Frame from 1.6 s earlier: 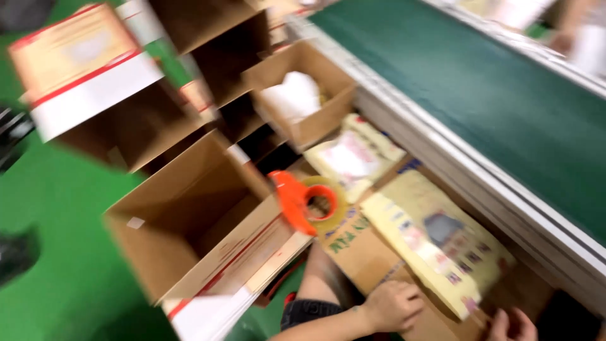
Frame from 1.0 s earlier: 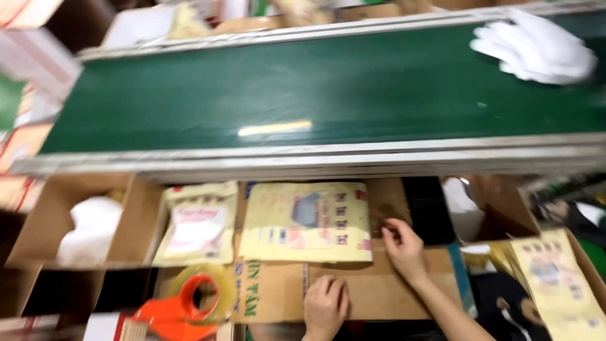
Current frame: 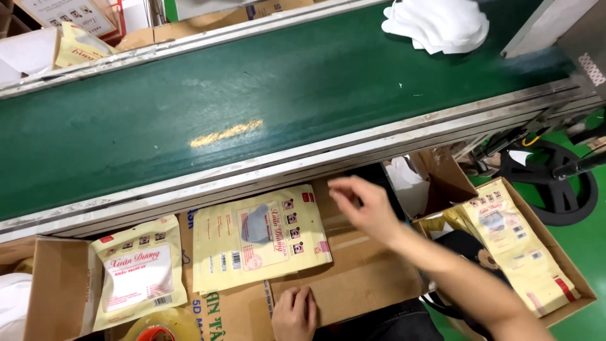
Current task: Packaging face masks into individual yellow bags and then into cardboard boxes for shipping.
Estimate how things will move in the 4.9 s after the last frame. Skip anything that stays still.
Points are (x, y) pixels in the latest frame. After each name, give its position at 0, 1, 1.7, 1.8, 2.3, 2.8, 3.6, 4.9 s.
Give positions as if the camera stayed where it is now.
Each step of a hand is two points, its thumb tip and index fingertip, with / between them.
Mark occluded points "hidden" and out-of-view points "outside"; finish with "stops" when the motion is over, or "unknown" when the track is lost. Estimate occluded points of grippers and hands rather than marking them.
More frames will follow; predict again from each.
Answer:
stack of white face masks: (437, 24) (377, 37) (351, 274) (356, 276) (350, 277) (353, 289) (395, 248) (331, 296)
yellow mask bag: (260, 237) (260, 237) (260, 237) (260, 237) (260, 237) (260, 237) (250, 230) (345, 291)
left hand: (310, 296)/(307, 288) (308, 298)/(305, 290) (346, 303)/(329, 267) (354, 302)/(333, 263) (351, 302)/(339, 271) (356, 297)/(336, 272) (307, 222)/(293, 219) (390, 332)/(378, 302)
right hand: (335, 197)/(331, 186) (366, 61)/(373, 32) (372, 318)/(363, 236) (364, 324)/(362, 236) (352, 316)/(355, 233) (350, 325)/(353, 245) (427, 266)/(424, 251) (371, 296)/(363, 277)

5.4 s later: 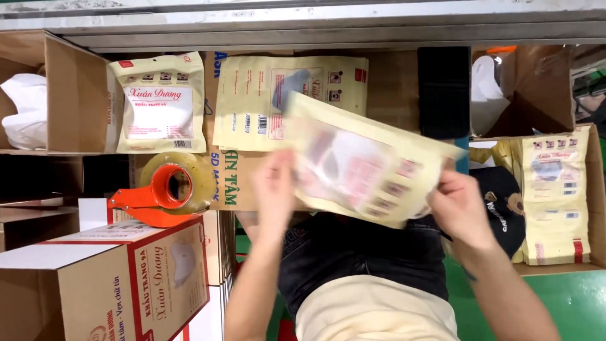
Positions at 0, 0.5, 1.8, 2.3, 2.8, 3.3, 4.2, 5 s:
stack of white face masks: hidden (436, 170) (375, 186) (368, 203) (358, 226) (241, 122) hidden hidden
yellow mask bag: hidden (297, 134) (385, 179) (380, 206) (375, 207) (240, 107) (163, 119) (163, 119)
left hand: (289, 157)/(296, 156) (348, 165)/(331, 139) (425, 249)/(435, 221) (377, 195)/(376, 181) (353, 198)/(357, 187) (221, 114)/(192, 94) (342, 199)/(338, 195) (343, 196)/(338, 195)
right hand: (419, 187)/(413, 174) (467, 176)/(465, 158) (406, 200)/(406, 184) (395, 198)/(391, 177) (412, 194)/(409, 184) (437, 178)/(449, 140) (388, 149)/(388, 140) (385, 143)/(386, 135)

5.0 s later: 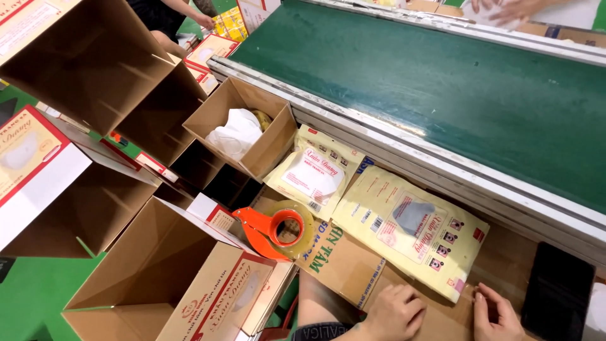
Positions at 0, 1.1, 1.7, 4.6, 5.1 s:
stack of white face masks: hidden hidden outside (466, 302) (498, 317)
left hand: (423, 315)/(419, 312) (422, 315)/(421, 312) (423, 315)/(421, 311) (477, 323)/(473, 306) (461, 271)/(457, 251)
right hand: (475, 295)/(479, 288) (479, 299)/(483, 290) (478, 300)/(483, 291) (505, 326)/(489, 307) outside/(559, 340)

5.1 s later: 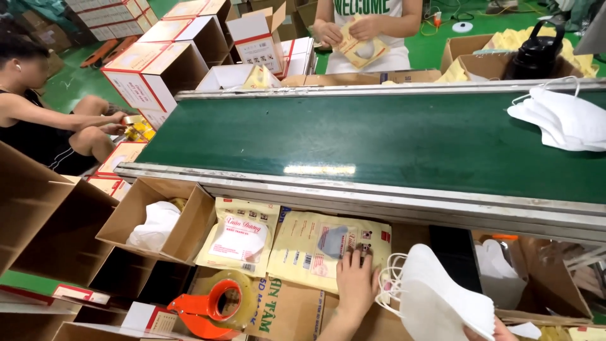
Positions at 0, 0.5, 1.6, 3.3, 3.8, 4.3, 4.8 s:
stack of white face masks: (440, 298) hidden (389, 299) hidden hidden hidden (253, 232)
yellow mask bag: (329, 250) (327, 248) (402, 292) hidden hidden outside (247, 227)
left hand: (378, 268)/(369, 252) (371, 262)/(364, 251) outside/(445, 332) unknown

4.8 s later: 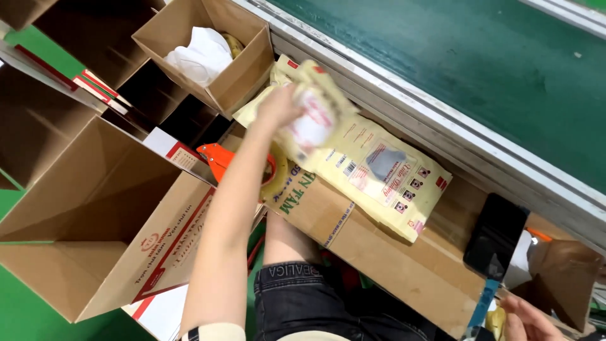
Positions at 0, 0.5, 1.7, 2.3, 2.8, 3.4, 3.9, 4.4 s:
left hand: (303, 115)/(300, 89) (394, 220)/(397, 208) (393, 249)/(395, 246) (395, 250)/(397, 247) (391, 249)/(393, 246) (394, 251)/(397, 248) (385, 243)/(388, 231) unknown
right hand: (511, 314)/(515, 306) (468, 262)/(473, 251) (453, 238)/(460, 229) (455, 238)/(462, 230) (454, 236)/(460, 228) (555, 95)/outside (576, 121)/(591, 84) (468, 313)/(530, 255)

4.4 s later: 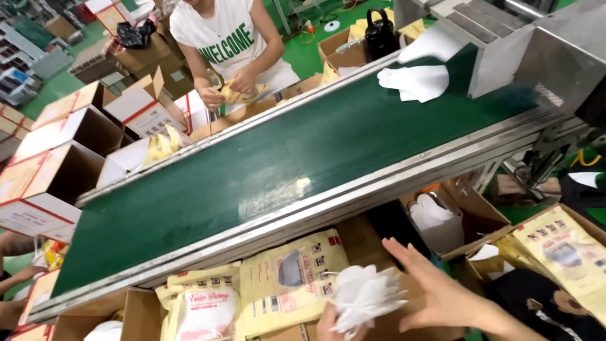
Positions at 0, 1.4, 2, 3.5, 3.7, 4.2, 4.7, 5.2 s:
yellow mask bag: (294, 279) (294, 279) (301, 269) outside (371, 329) (371, 331) (370, 333) (348, 327)
right hand: (399, 332)/(378, 254) (470, 288)/(461, 267) (470, 292)/(460, 270) outside/(396, 337) (390, 321)/(381, 280) (369, 325)/(374, 325) (389, 320)/(389, 318) (390, 301)/(372, 294)

